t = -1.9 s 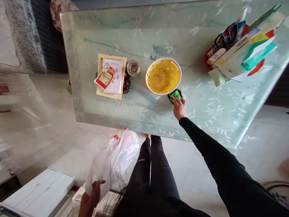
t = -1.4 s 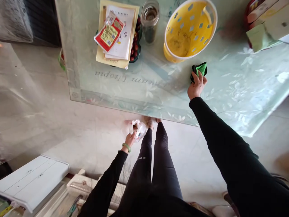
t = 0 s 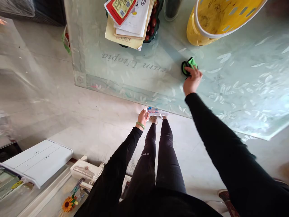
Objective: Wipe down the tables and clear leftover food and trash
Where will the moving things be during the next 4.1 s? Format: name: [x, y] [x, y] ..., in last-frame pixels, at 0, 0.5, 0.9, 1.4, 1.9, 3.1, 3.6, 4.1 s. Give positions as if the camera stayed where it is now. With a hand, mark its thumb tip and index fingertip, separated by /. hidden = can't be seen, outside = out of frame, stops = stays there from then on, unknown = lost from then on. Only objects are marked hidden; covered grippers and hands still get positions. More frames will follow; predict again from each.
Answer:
white plastic bag with red print: [154, 112] [154, 113] [151, 114] [149, 112] [147, 111] [151, 113] [154, 115] [152, 118]
green and dark gray cleaning cloth: [189, 66] [170, 59] [154, 108] [141, 66] [167, 63] [158, 119] [173, 123] [170, 123]
left hand: [148, 107]/[147, 111] [147, 108]/[146, 112] [146, 108]/[144, 113] [143, 109]/[143, 112] [142, 108]/[141, 113] [146, 110]/[144, 115] [147, 117]/[146, 120] [142, 124]/[141, 127]
right hand: [186, 81]/[180, 72] [174, 66]/[167, 62] [160, 112]/[153, 115] [150, 69]/[142, 67] [174, 71]/[166, 66] [165, 116]/[160, 117] [172, 116]/[178, 117] [167, 119]/[166, 120]

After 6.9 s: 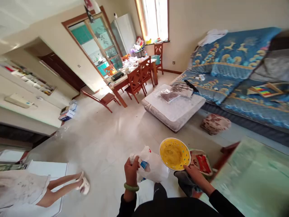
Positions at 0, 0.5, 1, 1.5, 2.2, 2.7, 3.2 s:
white plastic bag with red print: [150, 166] [108, 123] [92, 107] [80, 107] [72, 104] [71, 99] [75, 89]
green and dark gray cleaning cloth: [186, 182] [138, 127] [114, 111] [99, 102] [82, 101] [80, 96] [87, 91]
yellow perforated wastebasket: [175, 154] [132, 114] [108, 104] [94, 98] [75, 98] [77, 93] [86, 87]
left hand: [139, 155]/[137, 163] [104, 115]/[106, 120] [82, 107]/[85, 111] [74, 105]/[76, 107] [66, 104]/[68, 106] [69, 97]/[70, 98] [72, 88]/[73, 89]
right hand: [188, 169]/[189, 177] [138, 119]/[139, 123] unknown

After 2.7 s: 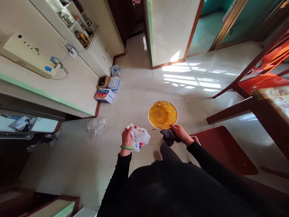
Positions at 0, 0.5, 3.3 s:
white plastic bag with red print: [140, 137] [145, 73] outside
green and dark gray cleaning cloth: [170, 137] [178, 95] hidden
yellow perforated wastebasket: [163, 115] [179, 79] hidden
left hand: [133, 125]/[133, 124] [139, 67]/[140, 70] outside
right hand: [167, 124]/[170, 129] [179, 86]/[179, 91] unknown

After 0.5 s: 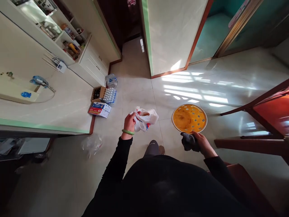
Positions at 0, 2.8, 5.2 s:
white plastic bag with red print: [145, 119] outside outside
left hand: [137, 112]/[137, 111] outside [248, 0]/[248, 0]

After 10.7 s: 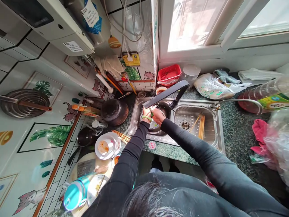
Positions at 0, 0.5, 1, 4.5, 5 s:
green and dark gray cleaning cloth: [150, 113] [151, 112] [159, 116] [153, 112] [153, 111]
right hand: [149, 106]/[150, 106] [164, 107]/[162, 109] [160, 114]/[159, 112] [153, 108]/[152, 110] [153, 107]/[152, 110]

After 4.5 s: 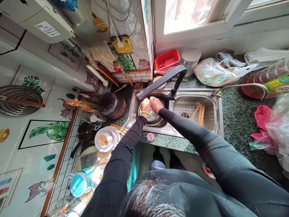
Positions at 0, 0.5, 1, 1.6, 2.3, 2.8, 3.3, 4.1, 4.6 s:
green and dark gray cleaning cloth: [150, 104] [149, 104] [154, 105] [273, 182] hidden hidden hidden hidden hidden
left hand: [149, 97]/[150, 99] [148, 98]/[149, 100] [152, 102]/[152, 99] [271, 172]/[261, 165] unknown
right hand: [150, 100]/[149, 103] [149, 98]/[149, 102] [158, 105]/[155, 103] outside unknown

